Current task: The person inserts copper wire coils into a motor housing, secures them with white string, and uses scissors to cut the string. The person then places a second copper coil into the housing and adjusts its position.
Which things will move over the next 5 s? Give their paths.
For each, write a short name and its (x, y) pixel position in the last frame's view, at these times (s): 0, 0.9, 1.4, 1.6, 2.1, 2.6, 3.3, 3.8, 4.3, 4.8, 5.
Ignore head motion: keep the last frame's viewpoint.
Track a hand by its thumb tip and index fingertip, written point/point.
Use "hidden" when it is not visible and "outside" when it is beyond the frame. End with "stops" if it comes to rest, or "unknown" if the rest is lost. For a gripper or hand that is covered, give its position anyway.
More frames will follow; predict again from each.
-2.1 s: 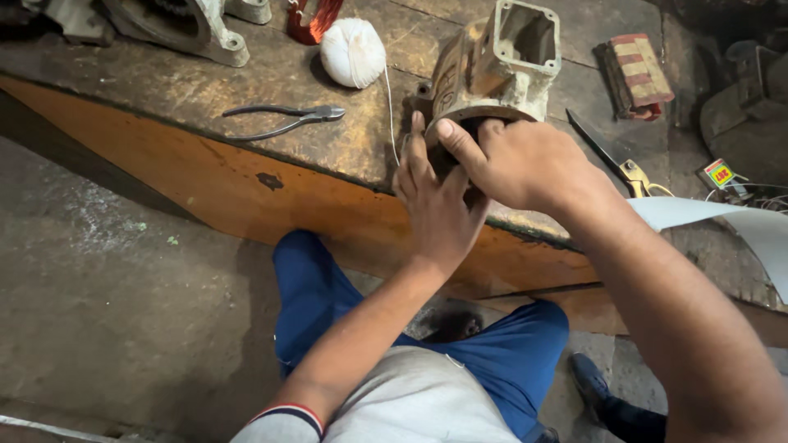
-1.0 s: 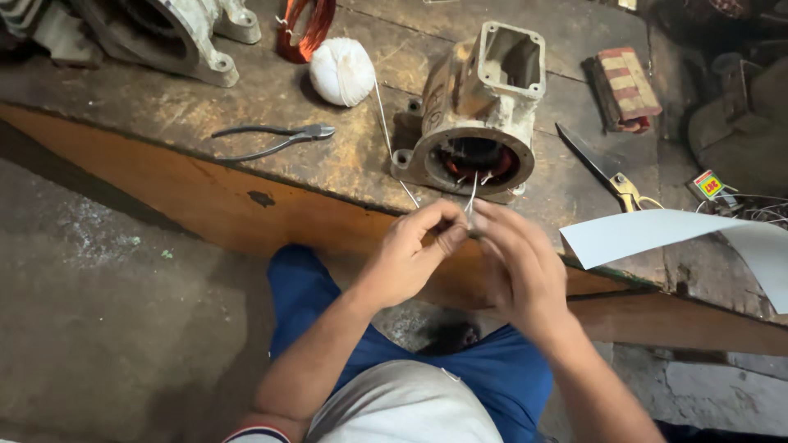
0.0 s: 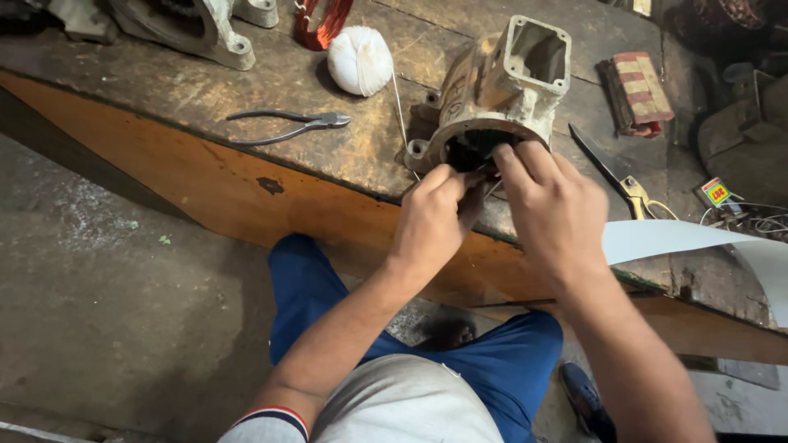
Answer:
small beige metal motor housing: (492, 105) (497, 99) (487, 94) (483, 93) (489, 111) (489, 111) (489, 111) (489, 122) stops
white string: (409, 166) (413, 171) (410, 170) (408, 172) (411, 177) (484, 187) (489, 209) (483, 218) (461, 225) (479, 218) (480, 212)
left hand: (476, 194)/(480, 177) (479, 189)/(485, 175) (484, 191)/(473, 179) (486, 188)/(475, 174) (484, 185)/(478, 176) (480, 182)/(473, 180) (455, 207)/(458, 201) (478, 169)/(473, 171) (474, 226)/(465, 226) (478, 210)/(465, 202) (494, 192)/(476, 191)
right hand: (511, 174)/(501, 147) (505, 165)/(500, 158) (455, 139)/(497, 166) (450, 139)/(497, 167) (489, 181)/(496, 161) (491, 226)/(481, 211) (502, 255)/(505, 250) (492, 259)/(495, 258) (475, 305)/(460, 281) (494, 242)/(492, 248) (491, 246)/(484, 255)

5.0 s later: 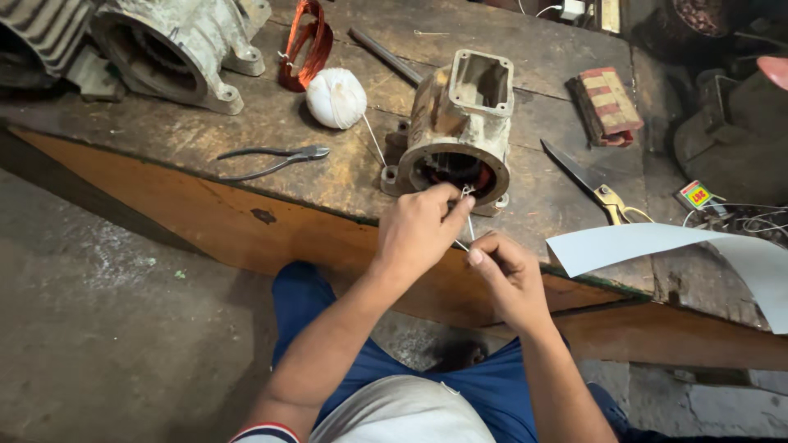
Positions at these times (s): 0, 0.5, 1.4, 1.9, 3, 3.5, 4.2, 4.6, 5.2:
white string: (468, 221) (458, 200) (399, 184) (397, 183) (369, 236) stops
gold-handled scissors: (603, 194) (603, 194) (603, 194) (603, 194) (622, 256) (614, 289) (632, 252) (642, 281) (574, 331)
long white paper strip: (677, 235) (677, 235) (677, 235) (677, 235) (695, 191) (734, 185) (697, 171) stops
left hand: (471, 199)/(456, 200) (451, 206)/(445, 194) (364, 167)/(340, 172) (352, 166)/(333, 165) (551, 206)/(557, 196) (575, 165)/(571, 164) (568, 326)/(562, 311) (471, 209)/(463, 185) (472, 214)/(489, 194)
right hand: (476, 251)/(472, 260) (484, 234)/(476, 198) (484, 217)/(481, 211) (489, 227)/(480, 212) (622, 294)/(648, 289) (604, 229)/(616, 203) (636, 309)/(650, 288) (623, 326)/(650, 333) (557, 393)/(548, 383)

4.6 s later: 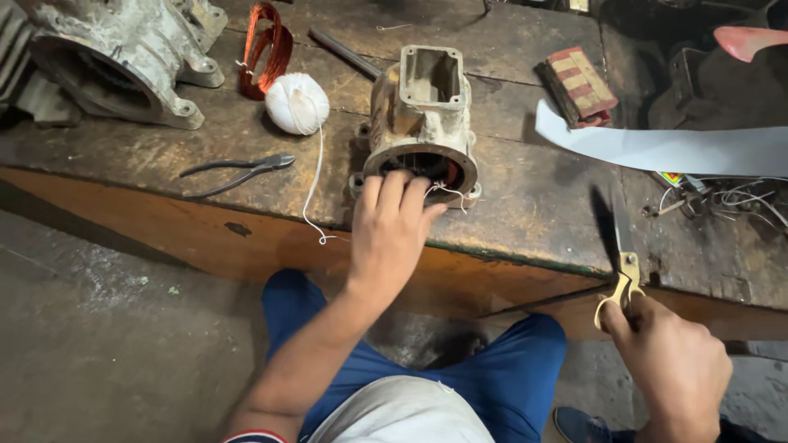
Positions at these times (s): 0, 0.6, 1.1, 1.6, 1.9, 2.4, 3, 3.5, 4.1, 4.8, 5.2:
white string: (325, 237) (334, 238) (331, 236) (318, 242) (317, 240) (318, 237) (309, 241) (301, 235) (296, 228) stops
gold-handled scissors: (625, 261) (562, 316) (531, 314) (469, 305) (445, 267) (443, 249) (438, 254) (600, 241) (598, 203) stops
left hand: (439, 204)/(428, 181) (441, 209)/(455, 188) (435, 241)/(439, 233) (408, 217)/(404, 202) (407, 214)/(402, 209) (406, 207)/(409, 200) (396, 213)/(397, 208) (264, 149)/(256, 140) (379, 247)/(376, 249) (383, 223)/(383, 222) (408, 226)/(404, 216)
right hand: (609, 308)/(637, 313) (549, 380)/(540, 370) (510, 369)/(509, 360) (484, 367)/(473, 363) (468, 314)/(460, 325) (471, 292)/(458, 301) (459, 294)/(457, 306) (607, 292)/(626, 279) (469, 256)/(471, 241) (429, 235)/(421, 232) (421, 226)/(418, 220)

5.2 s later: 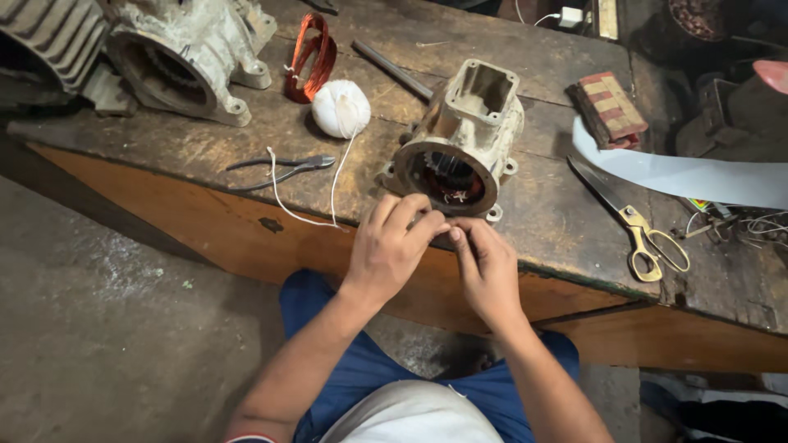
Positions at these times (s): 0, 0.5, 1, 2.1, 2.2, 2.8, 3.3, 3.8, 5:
small beige metal motor housing: (461, 140) (461, 140) (461, 140) (462, 146) (462, 143) (449, 149) (439, 153) (464, 152) (483, 142)
left hand: (441, 229)/(438, 218) (434, 228)/(453, 214) (441, 239)/(442, 210) (399, 92)/(404, 79) (406, 106)/(408, 91) (384, 107)/(394, 104) (408, 127)/(422, 120) (410, 175)/(380, 150) (369, 134)/(368, 77)
right hand: (451, 231)/(448, 225) (448, 242)/(445, 237) (453, 250)/(469, 225) (478, 177)/(509, 169) (480, 176)/(511, 172) (504, 172)/(523, 156) (469, 207)/(472, 194) (498, 212)/(529, 168) (440, 283)/(443, 262)

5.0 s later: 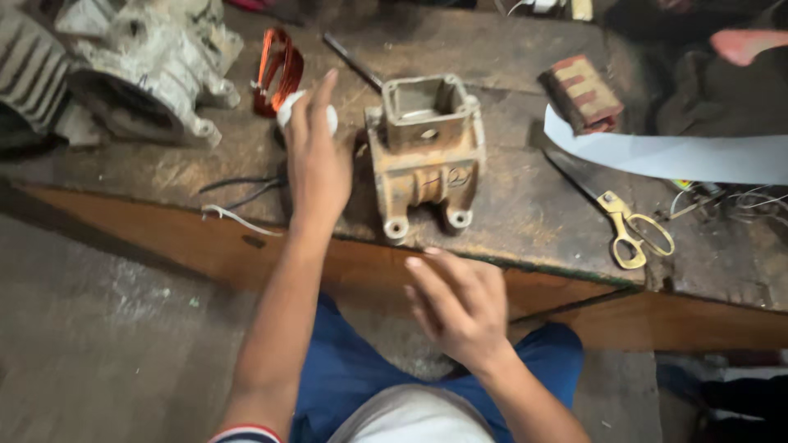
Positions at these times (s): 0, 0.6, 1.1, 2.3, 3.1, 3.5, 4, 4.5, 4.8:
small beige metal motor housing: (426, 153) (426, 153) (410, 135) (410, 125) (406, 125) (400, 137) stops
copper wire coil: (278, 71) (278, 71) (278, 71) (278, 71) (278, 71) (278, 71) (274, 66) (229, 1) (647, 224)
left hand: (336, 138)/(324, 81) (405, 166)/(346, 109) (390, 185)/(363, 116) (424, 198)/(433, 169) (402, 179)/(360, 97) (366, 172)/(335, 119) (270, 119)/(261, 101) (219, 9)/(236, 17) (516, 268)/(534, 242)
right hand: (420, 283)/(417, 263) (513, 166)/(522, 142) (459, 172)/(465, 152) (458, 158)/(481, 131) (416, 252)/(405, 228) (420, 261)/(410, 245) (424, 261)/(420, 252) (433, 255)/(431, 239) (540, 294)/(534, 249)

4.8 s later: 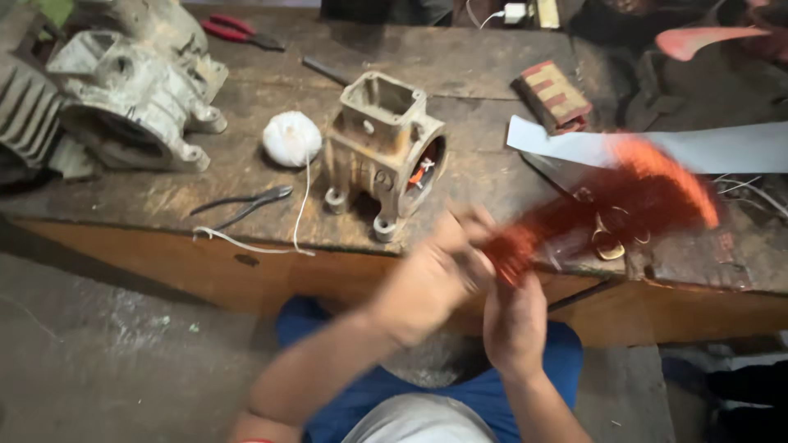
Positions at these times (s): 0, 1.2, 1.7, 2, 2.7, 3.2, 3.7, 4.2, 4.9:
small beige metal motor housing: (384, 150) (384, 150) (401, 143) (400, 143) (391, 154) stops
copper wire coil: (603, 209) (654, 114) (559, 160) (493, 161) (507, 159) (529, 160) (528, 322) (501, 345) (489, 343)
left hand: (492, 257)/(507, 232) (468, 227)/(442, 198) (431, 201)/(381, 112) (398, 209)/(353, 111) (421, 207)/(361, 136) (529, 243)/(527, 207) (493, 329)/(500, 264) (448, 307)/(465, 320) (435, 315)/(457, 309)
right hand: (520, 286)/(514, 245) (625, 206)/(637, 183) (563, 211)/(565, 188) (515, 204)/(515, 180) (531, 201)/(536, 194) (581, 164)/(578, 146) (625, 335)/(604, 317) (559, 362)/(539, 310) (530, 369)/(526, 343)

